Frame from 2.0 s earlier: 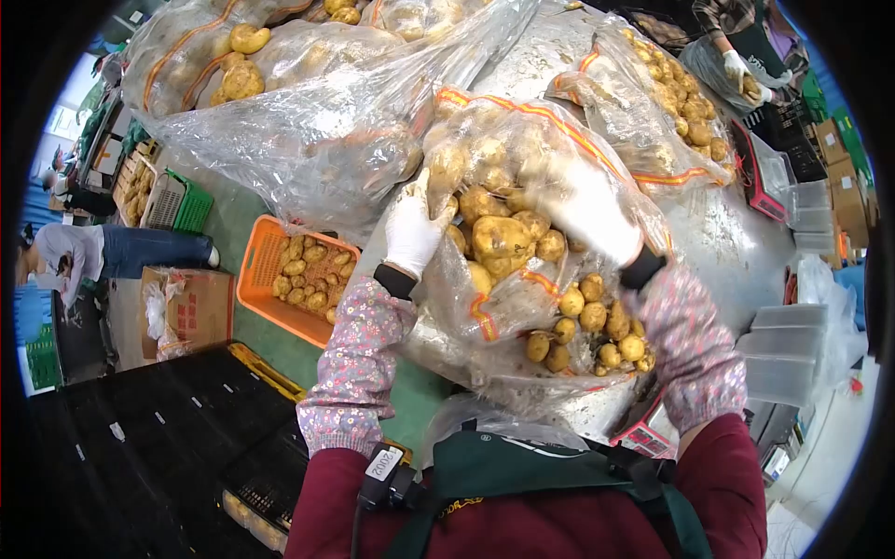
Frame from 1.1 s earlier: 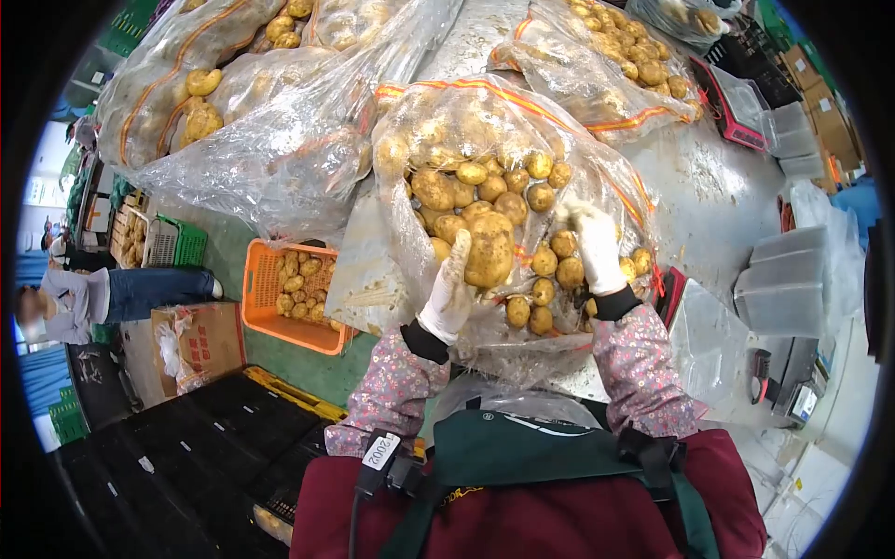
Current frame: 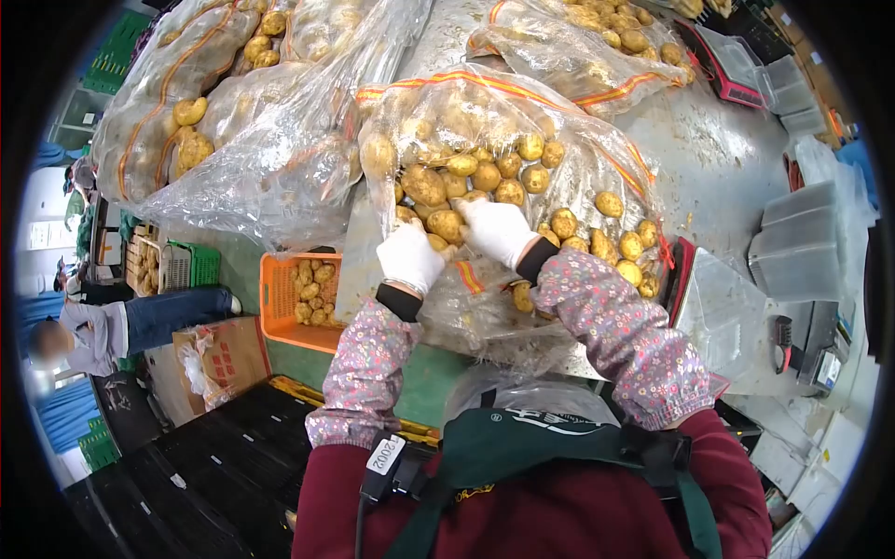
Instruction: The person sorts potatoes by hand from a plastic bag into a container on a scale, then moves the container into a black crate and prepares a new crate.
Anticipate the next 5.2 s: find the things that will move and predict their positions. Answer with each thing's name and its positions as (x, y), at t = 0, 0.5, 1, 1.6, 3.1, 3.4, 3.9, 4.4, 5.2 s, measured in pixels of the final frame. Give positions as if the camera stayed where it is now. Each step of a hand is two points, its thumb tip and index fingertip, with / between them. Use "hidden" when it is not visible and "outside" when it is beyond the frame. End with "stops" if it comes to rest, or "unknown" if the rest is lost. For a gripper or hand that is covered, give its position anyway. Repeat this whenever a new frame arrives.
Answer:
large oblong yellow potato: hidden hidden (601, 346) (727, 406) (726, 368) (726, 368) (726, 368) (726, 368) hidden
oval speckled potato: (445, 225) (445, 232) (570, 300) (738, 358) (741, 351) (737, 359) (737, 359) (737, 359) hidden
round potato with a dark spot: (435, 242) (438, 254) (424, 309) (623, 334) (600, 290) (585, 303) stops
small dark brown potato: (510, 248) (510, 248) (510, 248) (510, 248) (510, 248) (510, 248) (509, 251) (499, 273) (450, 318)
left hand: (454, 249)/(416, 227) (452, 265)/(428, 236) (399, 310)/(428, 295) (633, 351)/(627, 311) (611, 298)/(602, 277) (549, 287)/(544, 266) (526, 260)/(498, 230) (523, 296)/(488, 247) (462, 315)/(458, 294)
right hand: (467, 222)/(465, 207) (456, 242)/(442, 226) (602, 293)/(568, 296) (751, 362)/(728, 345) (745, 352)/(759, 341) (749, 345)/(760, 333) (713, 296)/(724, 279) (585, 288)/(590, 263) (478, 315)/(464, 308)

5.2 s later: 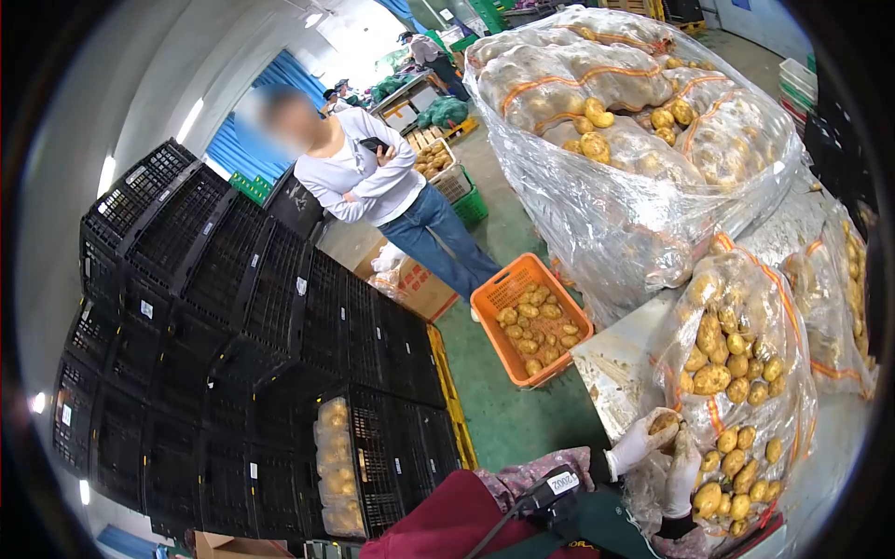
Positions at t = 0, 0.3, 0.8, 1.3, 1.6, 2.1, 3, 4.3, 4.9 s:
small dark brown potato: (663, 425) (656, 424) (651, 423) (649, 416) (658, 426) (670, 430) (684, 435) outside outside
round golden potato: hidden hidden hidden hidden hidden hidden hidden (740, 399) (755, 542)
left hand: (674, 429)/(680, 416) (661, 416)/(668, 411) (649, 408)/(659, 408) (657, 417)/(651, 390) (655, 425)/(646, 418) (663, 428)/(665, 416) (691, 430)/(694, 420) (752, 410)/(757, 400) (776, 538)/(779, 542)
right hand: (681, 438)/(674, 427) (672, 435)/(667, 426) (660, 436)/(666, 422) (666, 425)/(654, 417) (673, 431)/(662, 422) (687, 436)/(678, 415) (702, 433)/(683, 427) outside/(703, 552) outside

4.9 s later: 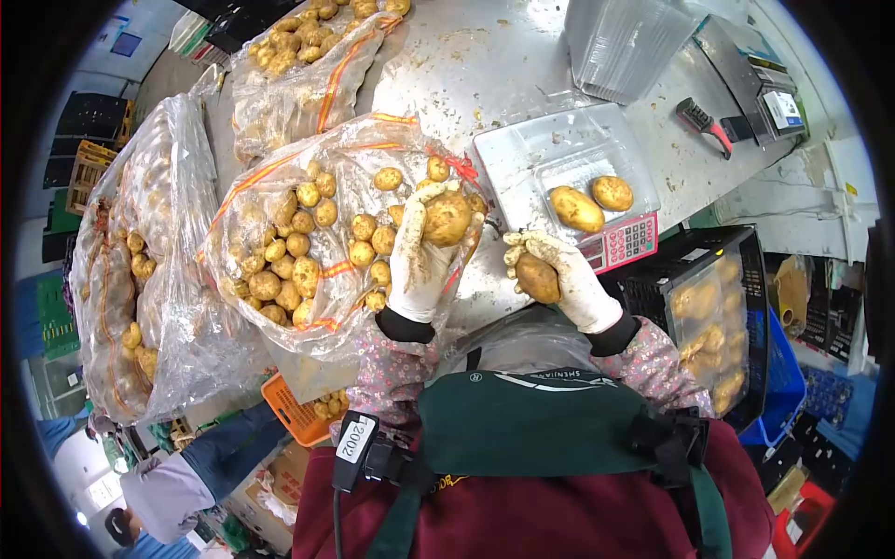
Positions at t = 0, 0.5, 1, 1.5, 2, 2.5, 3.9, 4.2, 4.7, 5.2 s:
large oblong yellow potato: (576, 208) (576, 208) (576, 208) (576, 208) (576, 208) (559, 190) hidden hidden hidden hidden
small dark brown potato: (537, 277) (586, 254) (614, 166) (614, 166) (614, 166) (611, 172) hidden hidden hidden hidden
round golden potato: (446, 218) (486, 208) (580, 173) (580, 173) (580, 173) (578, 169) hidden hidden hidden hidden
clear plastic clamshell container: (582, 175) (582, 175) (582, 175) (582, 175) (586, 179) (581, 183) (740, 395) (711, 404) (722, 396) hidden
clear plastic clamshell container: hidden hidden hidden hidden hidden hidden hidden outside (645, 15) (572, 176)
left hand: (410, 209)/(435, 187) (510, 216)/(510, 211) (523, 156)/(517, 125) (483, 177)/(476, 161) (564, 157)/(563, 136) (544, 224)/(544, 221) (651, 2)/outside outside (685, 39)/(690, 35) (523, 237)/(514, 225)
right hand: (538, 240)/(513, 243) (594, 220)/(570, 226) (665, 170)/(661, 156) (711, 176)/(718, 170) (648, 211)/(634, 209) (643, 225)/(634, 220) (742, 417)/(741, 403) (709, 416)/(701, 413) (760, 392)/(756, 386) (759, 203)/(752, 189)

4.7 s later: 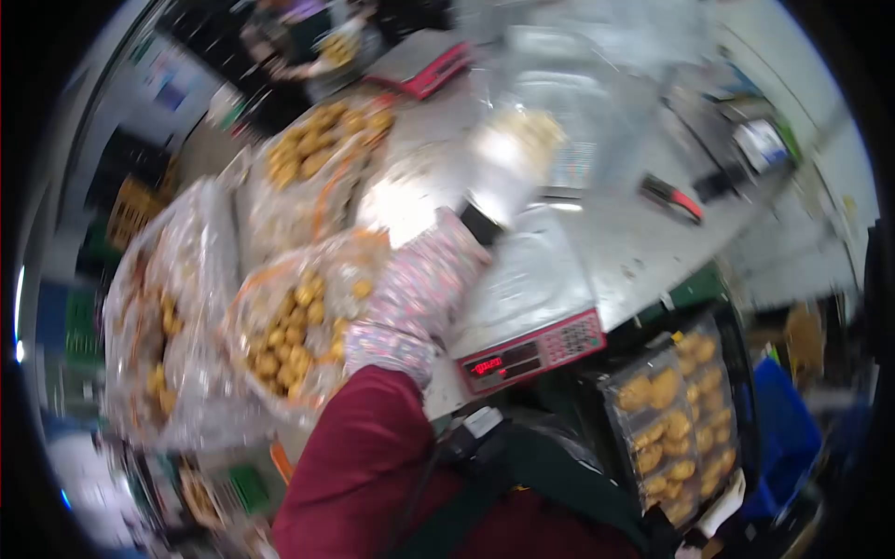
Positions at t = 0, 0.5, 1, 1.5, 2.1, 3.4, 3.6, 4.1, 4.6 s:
clear plastic potato bag with orange stripes: (305, 324) (305, 324) (319, 344) (313, 345) (325, 340) stops
large mud-flecked potato: (300, 361) (300, 361) (300, 361) (303, 366) (299, 388) (292, 401) (298, 402) (299, 399) (311, 395)
clear plastic clamshell container: (538, 112) (495, 293) stops
left hand: (548, 135)/(551, 128) (439, 348)/(430, 339) (321, 399)/(311, 400) (314, 403)/(307, 399) (304, 405)/(299, 377) (309, 409)/(263, 386) (317, 412)/(267, 386) (277, 403)/(282, 386) (298, 385)/(298, 377)
right hand: (740, 474)/(738, 467) (690, 284)/(686, 268) (312, 364)/(309, 361) (309, 370)/(295, 351) (293, 403)/(285, 374) (312, 356)/(314, 347) (299, 377)/(298, 371) (295, 415)/(297, 379) (315, 413)/(298, 361)

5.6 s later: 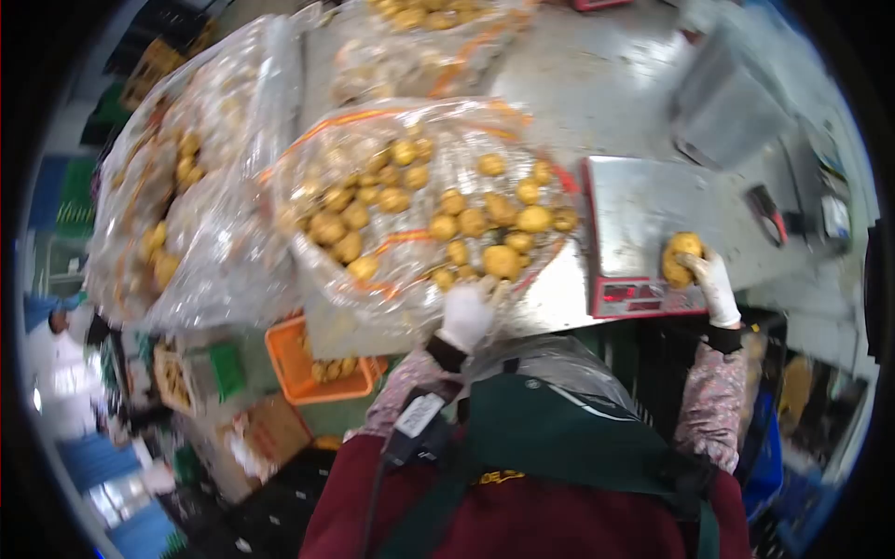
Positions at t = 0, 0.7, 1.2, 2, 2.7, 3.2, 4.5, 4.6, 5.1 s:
large mud-flecked potato: (681, 259) (649, 243) stops
long tan potato: (362, 268) (345, 274) (330, 280) (368, 275) (407, 282) (409, 267) (450, 287) (463, 279) (716, 241)
medium tan potato: (393, 200) (393, 200) (386, 207) (492, 182) stops
left hand: (504, 288)/(493, 286) (366, 269)/(360, 258) (316, 286)/(319, 273) (383, 283)/(403, 265) (395, 287)/(398, 269) (380, 281)/(389, 251) (429, 263)/(438, 265) (436, 251)/(453, 255) (460, 265)/(451, 249)
right hand: (680, 257)/(681, 244) (505, 217)/(504, 203) (389, 217)/(368, 194) (375, 285)/(359, 240) (387, 287)/(384, 256) (436, 238)/(426, 227) (437, 331)/(436, 277) (445, 327)/(448, 271) (706, 260)/(717, 220)

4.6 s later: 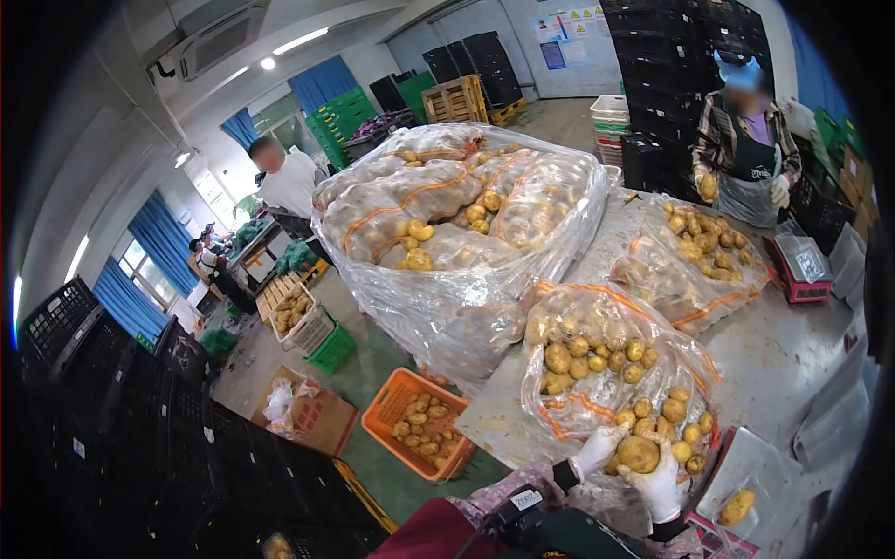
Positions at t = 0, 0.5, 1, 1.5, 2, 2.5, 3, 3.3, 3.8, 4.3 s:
long tan potato: (638, 453) (779, 502) (741, 521) stops
medium tan potato: (673, 409) (673, 409) (673, 409) (673, 409) (680, 407) (666, 416) (654, 425) (657, 438) stops
left hand: (628, 428)/(632, 437) (634, 446)/(635, 433) (719, 514)/(725, 496) (660, 443)/(663, 433) (683, 413)/(686, 389) (668, 436)/(671, 408) (662, 434)/(660, 423) (655, 429)/(646, 426) (643, 362)/(650, 346) (660, 381)/(653, 358)
right hand: (619, 470)/(645, 440) (767, 511)/(787, 488) (732, 531)/(751, 510) (761, 504)/(773, 489) (731, 481)/(736, 468) (694, 472)/(698, 462) (678, 487)/(681, 476) (675, 490)/(677, 480) (675, 493)/(679, 485) (680, 491)/(684, 483)

